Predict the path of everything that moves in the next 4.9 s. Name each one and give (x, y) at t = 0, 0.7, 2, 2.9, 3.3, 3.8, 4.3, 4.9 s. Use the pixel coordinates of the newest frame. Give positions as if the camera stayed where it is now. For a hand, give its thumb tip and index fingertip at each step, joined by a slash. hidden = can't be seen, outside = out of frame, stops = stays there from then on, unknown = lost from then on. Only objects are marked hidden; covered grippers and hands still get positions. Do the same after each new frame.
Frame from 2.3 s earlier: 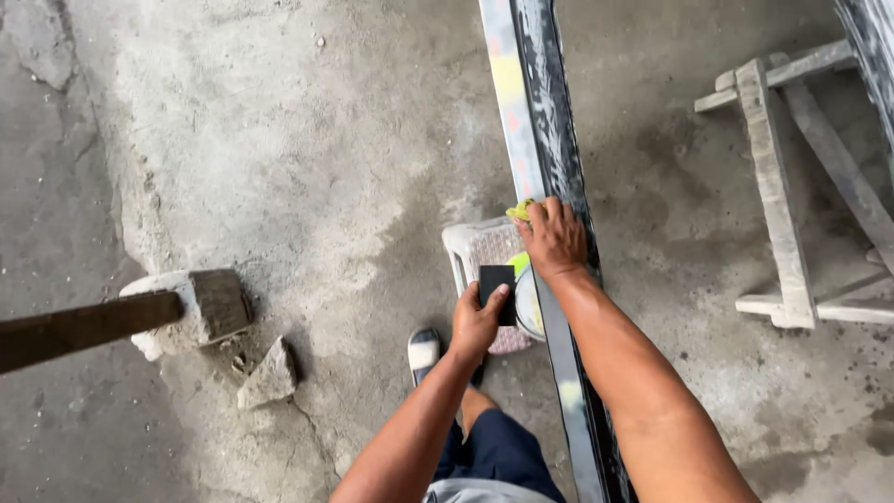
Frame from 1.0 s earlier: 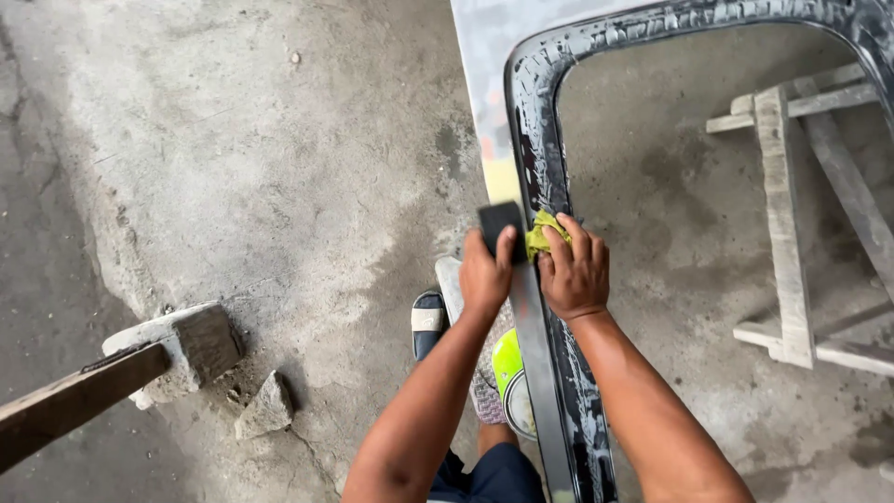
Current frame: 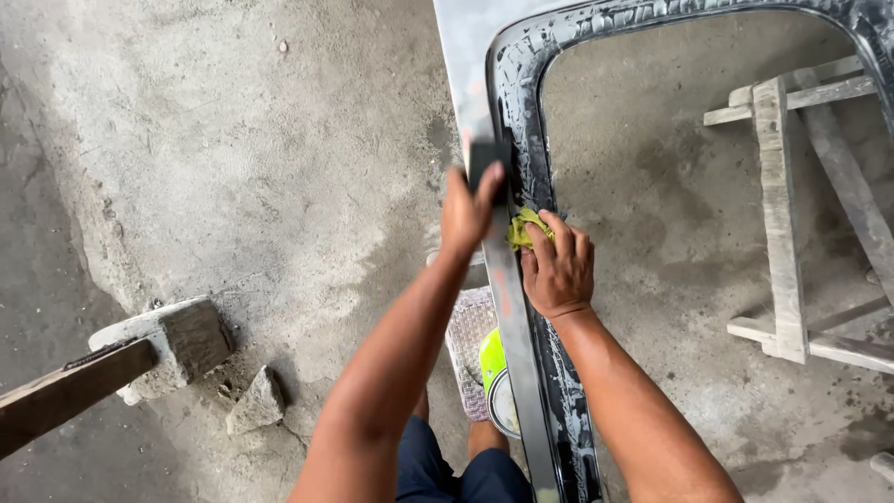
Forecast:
black sandpaper block: (487, 170) (500, 193) (500, 204) (482, 193) (476, 135) (480, 152) (481, 157) (498, 219)
left hand: (499, 168)/(469, 174) (509, 188)/(476, 183) (514, 194)/(464, 178) (487, 187)/(485, 180) (479, 132)/(480, 136) (482, 147)/(486, 145) (487, 155)/(480, 155) (507, 218)/(484, 199)
right hand: (528, 249)/(530, 222) (513, 251)/(523, 210) (512, 257)/(524, 215) stops

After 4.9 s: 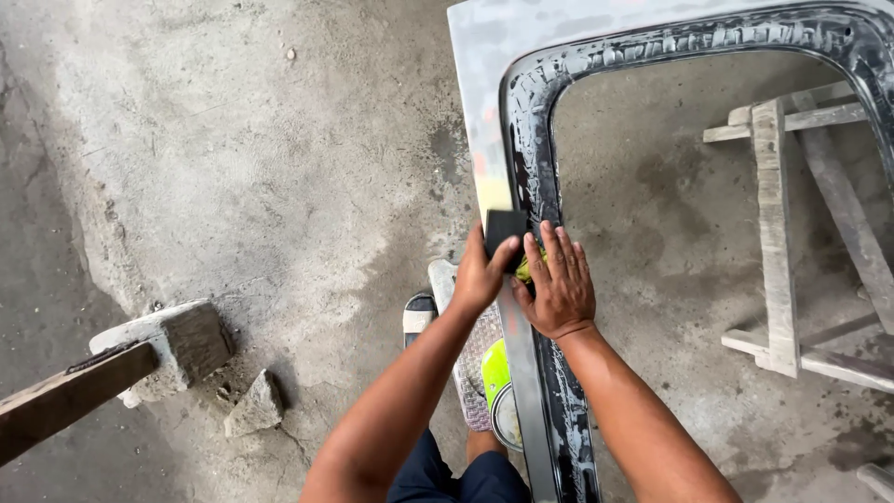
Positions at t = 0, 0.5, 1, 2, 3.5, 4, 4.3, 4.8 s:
black sandpaper block: (506, 239) (504, 228) (505, 227) (501, 234) (493, 234) (499, 218) (494, 217) (493, 176)
left hand: (515, 240)/(492, 218) (519, 226)/(469, 198) (518, 217)/(464, 188) (509, 228)/(476, 204) (495, 227)/(490, 214) (502, 214)/(486, 204) (501, 217)/(492, 207) (500, 171)/(494, 166)

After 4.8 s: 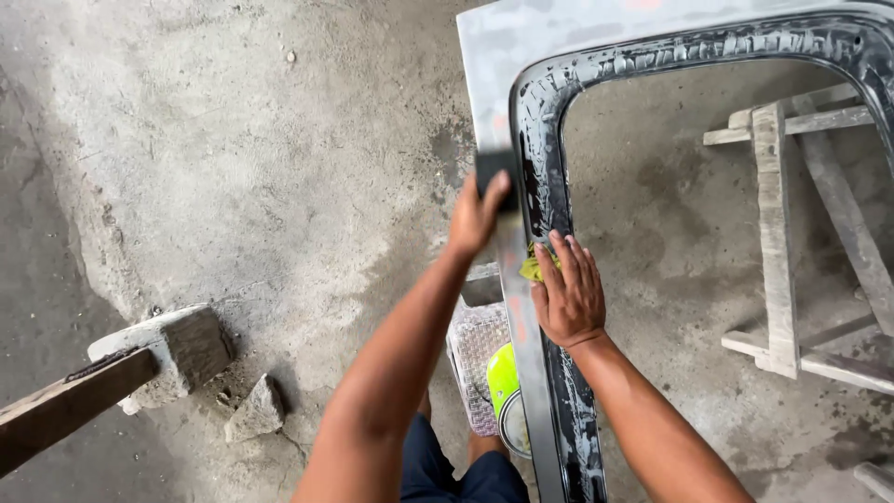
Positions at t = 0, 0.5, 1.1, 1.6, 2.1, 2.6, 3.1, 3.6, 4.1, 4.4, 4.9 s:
black sandpaper block: (496, 182) (513, 306) (528, 278) (539, 227) (538, 253) (534, 254) (538, 258) (535, 260) (543, 261) (531, 296) (528, 354)
yellow and dark grey rag: (538, 263) (514, 88) (551, 335) (573, 285) (576, 293) (570, 290) (576, 290) (576, 288) (583, 282) (531, 157) (530, 249)
left hand: (504, 177)/(497, 171) (517, 305)/(527, 301) (533, 275)/(511, 282) (550, 228)/(527, 224) (547, 252)/(531, 243) (541, 253)/(526, 248) (545, 260)/(530, 250) (541, 260)/(528, 245) (548, 261)/(539, 244) (537, 300)/(542, 292) (532, 358)/(538, 352)
right hand: (533, 282)/(538, 243) (513, 112)/(515, 77) (559, 359)/(553, 333) (570, 313)/(578, 274) (564, 315)/(580, 278) (560, 313)/(574, 277) (566, 313)/(576, 279) (573, 313)/(577, 276) (580, 305)/(581, 272) (541, 174)/(545, 135) (547, 258)/(533, 236)

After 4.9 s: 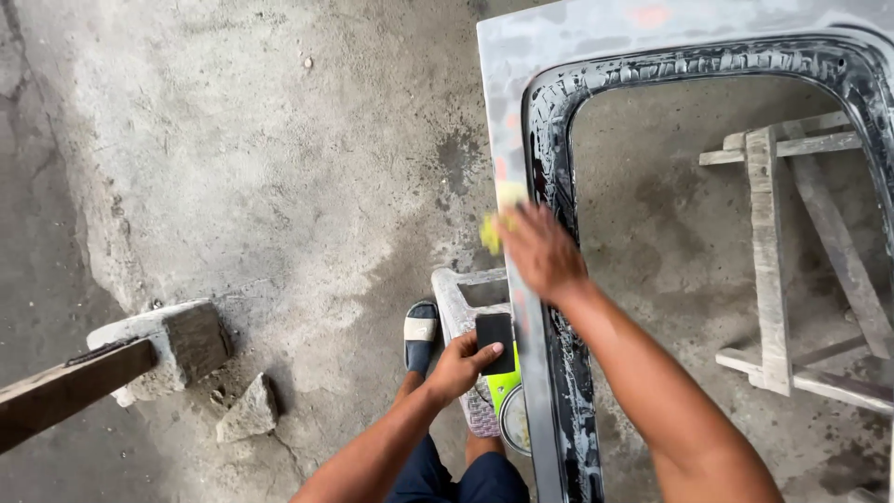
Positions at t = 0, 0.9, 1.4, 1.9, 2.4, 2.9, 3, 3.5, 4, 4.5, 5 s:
black sandpaper block: (494, 342) (498, 350) (477, 468) outside outside outside outside outside outside outside outside
yellow and dark grey rag: (494, 232) (536, 401) outside outside outside outside outside outside outside stops
left hand: (497, 346)/(505, 342) (504, 355)/(508, 348) (484, 475)/(486, 466) outside outside outside outside outside outside outside outside
right hand: (510, 241)/(497, 219) (531, 408)/(526, 379) outside outside outside outside outside outside outside outside outside

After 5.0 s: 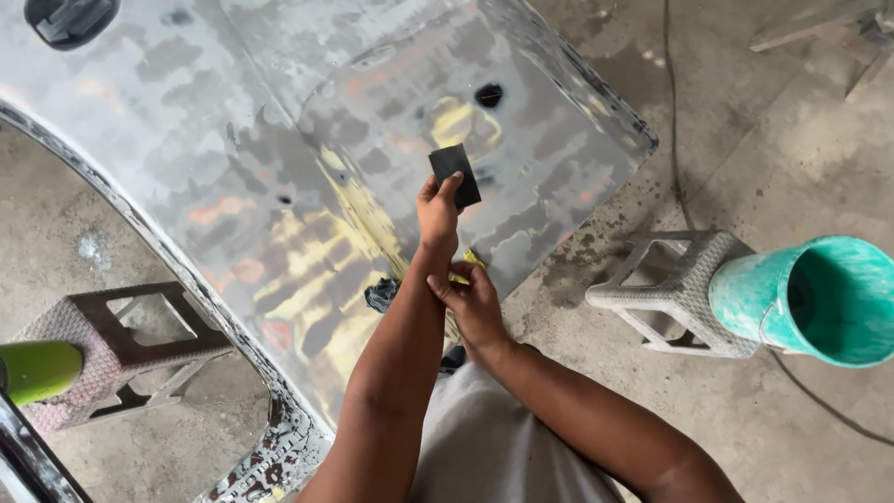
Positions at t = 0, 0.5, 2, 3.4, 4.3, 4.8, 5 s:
black sandpaper block: (455, 176) (456, 176) (353, 367) (452, 295) (748, 355) (795, 353) (811, 357)
yellow and dark grey rag: (387, 292) (387, 292) (356, 319) (494, 280) (824, 340) (832, 330) (817, 346)
left hand: (459, 175)/(460, 173) (459, 172)/(459, 172) (355, 364)/(355, 358) (454, 297)/(453, 291) (753, 361)/(745, 352) (803, 359)/(787, 353) (816, 361)/(803, 357)
right hand: (436, 273)/(444, 268) (437, 277)/(451, 257) (379, 358)/(360, 348) (502, 262)/(495, 255) (871, 363)/(873, 355) (830, 375)/(816, 366) (802, 357)/(806, 345)

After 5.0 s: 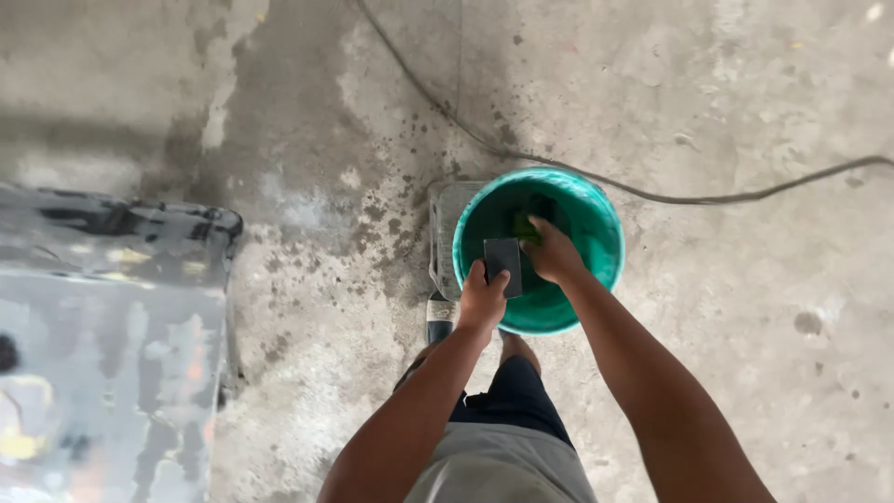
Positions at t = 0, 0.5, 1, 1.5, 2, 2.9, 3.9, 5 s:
black sandpaper block: (503, 267) (487, 250) (491, 252) (496, 254) (452, 257) (317, 232) (128, 301) (139, 310)
yellow and dark grey rag: (529, 224) (529, 238) (539, 238) (526, 226) (511, 266) (341, 222) (112, 224) (95, 198)
left hand: (505, 272)/(498, 270) (497, 257)/(474, 249) (532, 254)/(537, 241) (501, 264)/(488, 259) (456, 268)/(444, 260) (332, 247)/(331, 245) (130, 308)/(132, 308) (138, 314)/(142, 312)
right hand: (525, 243)/(532, 218) (528, 241)/(528, 240) (540, 241)/(551, 234) (530, 234)/(537, 211) (539, 268)/(541, 258) (318, 207)/(324, 191) (112, 214)/(78, 197) (68, 187)/(33, 154)

